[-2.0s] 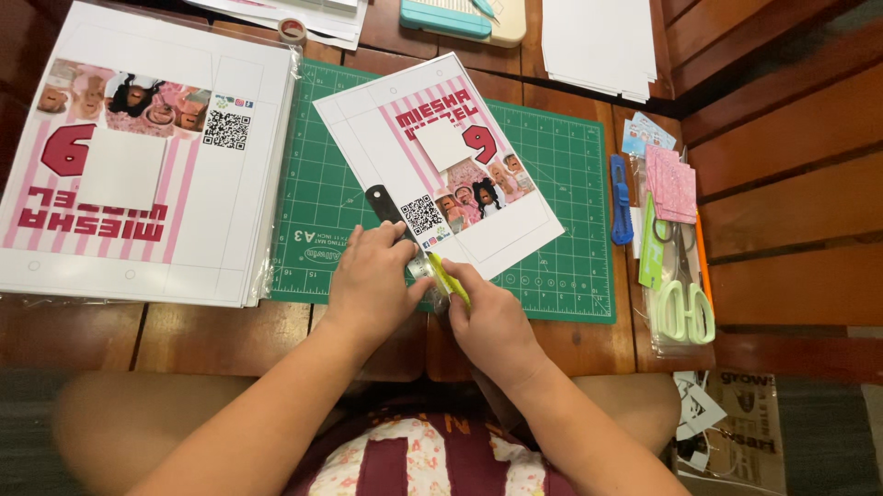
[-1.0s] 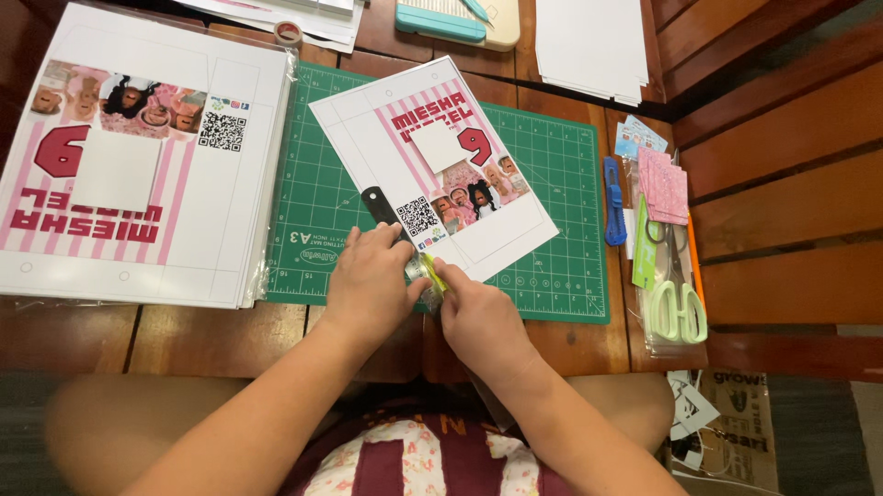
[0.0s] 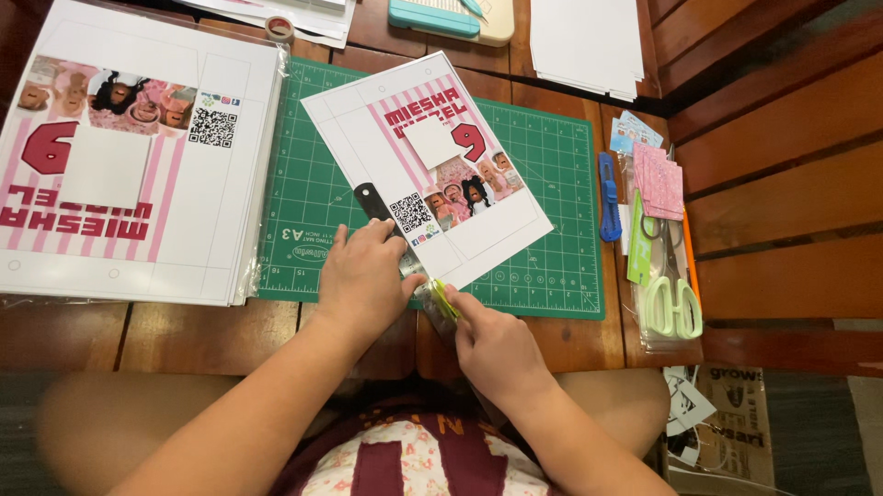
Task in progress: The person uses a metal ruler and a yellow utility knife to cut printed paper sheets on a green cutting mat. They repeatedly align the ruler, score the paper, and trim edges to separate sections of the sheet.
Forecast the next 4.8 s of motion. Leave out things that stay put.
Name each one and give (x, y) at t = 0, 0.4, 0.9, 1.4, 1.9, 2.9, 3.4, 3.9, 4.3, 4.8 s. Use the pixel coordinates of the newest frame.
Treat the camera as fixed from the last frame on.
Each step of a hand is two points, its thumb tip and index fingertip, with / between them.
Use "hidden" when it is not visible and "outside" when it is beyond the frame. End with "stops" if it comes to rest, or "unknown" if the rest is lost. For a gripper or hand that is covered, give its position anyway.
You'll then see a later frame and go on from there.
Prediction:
metal ruler: (428, 296) (427, 297) (431, 300) (434, 300) (450, 270) (455, 266) stops
yellow utility knife: (447, 304) (450, 308) (491, 327) (493, 365) (500, 336) stops
left hand: (420, 282)/(403, 251) (420, 281)/(404, 251) (419, 283)/(402, 252) (419, 278)/(410, 242) (445, 260)/(432, 215) (450, 264)/(439, 225) stops
right hand: (464, 326)/(447, 300) (465, 332)/(450, 306) (466, 347)/(475, 300) (477, 396)/(491, 356) (486, 366)/(499, 333) (490, 363)/(499, 328) stops

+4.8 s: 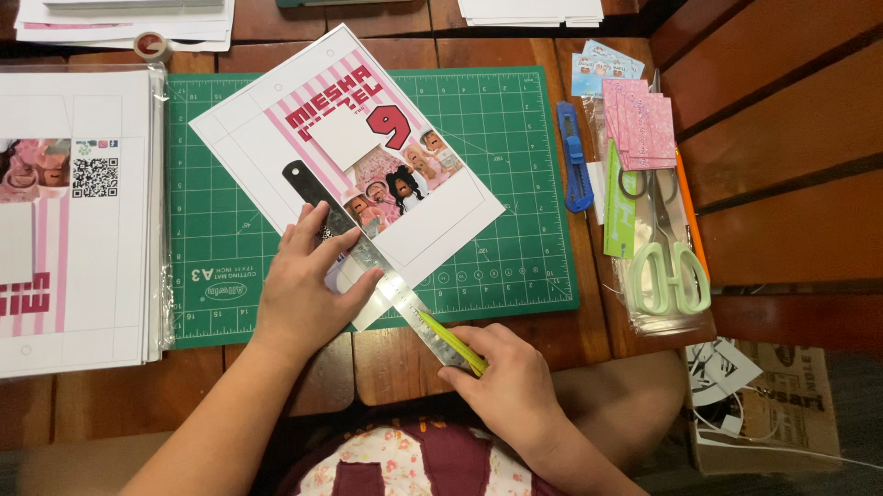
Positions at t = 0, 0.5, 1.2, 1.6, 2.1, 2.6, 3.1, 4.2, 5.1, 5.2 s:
yellow utility knife: (454, 344) (456, 344) (398, 274) (394, 272) (394, 272) (392, 272) (387, 271) (406, 295) (464, 332) (467, 338)
right hand: (445, 374)/(448, 332) (444, 374)/(450, 329) (406, 289)/(386, 249) (404, 287)/(384, 250) (403, 289)/(383, 246) (403, 288)/(383, 247) (399, 283)/(379, 248) (428, 316)/(401, 279) (434, 382)/(463, 327) (445, 382)/(466, 328)

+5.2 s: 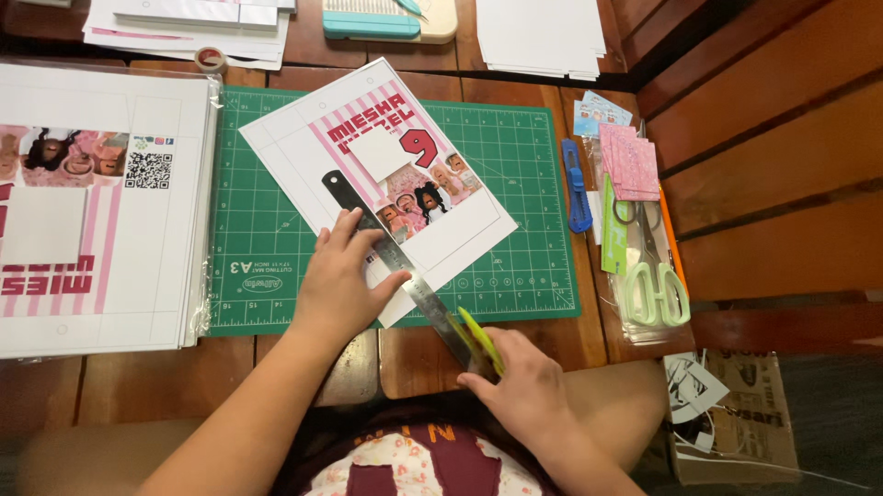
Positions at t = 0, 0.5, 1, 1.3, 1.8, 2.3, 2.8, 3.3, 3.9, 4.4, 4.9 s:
yellow utility knife: (481, 340) (485, 318) (484, 323) (485, 325) (490, 327) (490, 325) (490, 324) (499, 315) (435, 267) stops
right hand: (460, 381)/(481, 331) (478, 350)/(485, 322) (480, 351)/(484, 330) (481, 352)/(485, 332) (483, 352)/(484, 334) (483, 352)/(484, 331) (482, 352)/(483, 331) (479, 347)/(490, 316) (444, 280)/(423, 253) (443, 278)/(421, 252) (439, 274)/(421, 249)

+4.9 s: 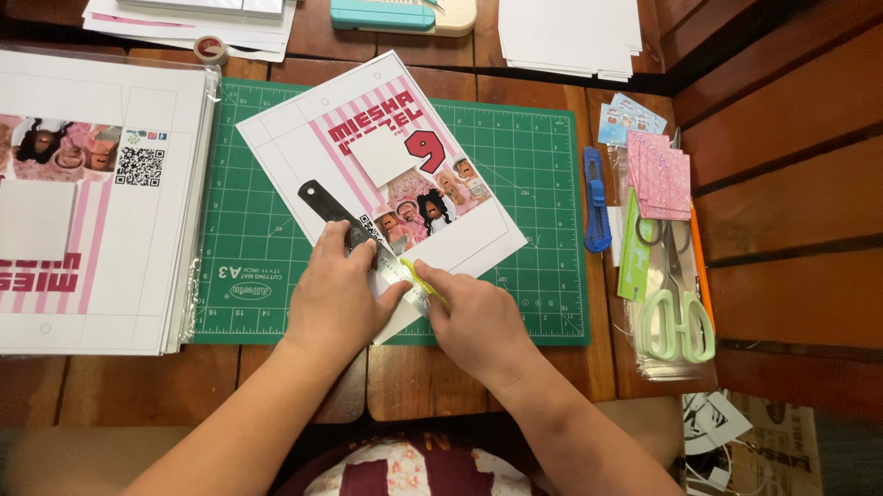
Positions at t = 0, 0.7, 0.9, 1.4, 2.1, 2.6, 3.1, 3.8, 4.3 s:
metal ruler: (403, 276) (403, 277) (404, 277) (404, 278) (404, 277) (407, 283) (399, 281) (388, 293) (377, 296)
yellow utility knife: (429, 284) (425, 283) (430, 288) (444, 304) (458, 313) (570, 255) (523, 234) (571, 247) (567, 279)
right hand: (435, 293)/(417, 264) (444, 305)/(424, 272) (449, 312)/(430, 283) (464, 327)/(443, 295) (473, 332)/(453, 302) (562, 267)/(572, 244) (490, 253)/(505, 228) (489, 271)/(520, 230) (461, 381)/(469, 350)

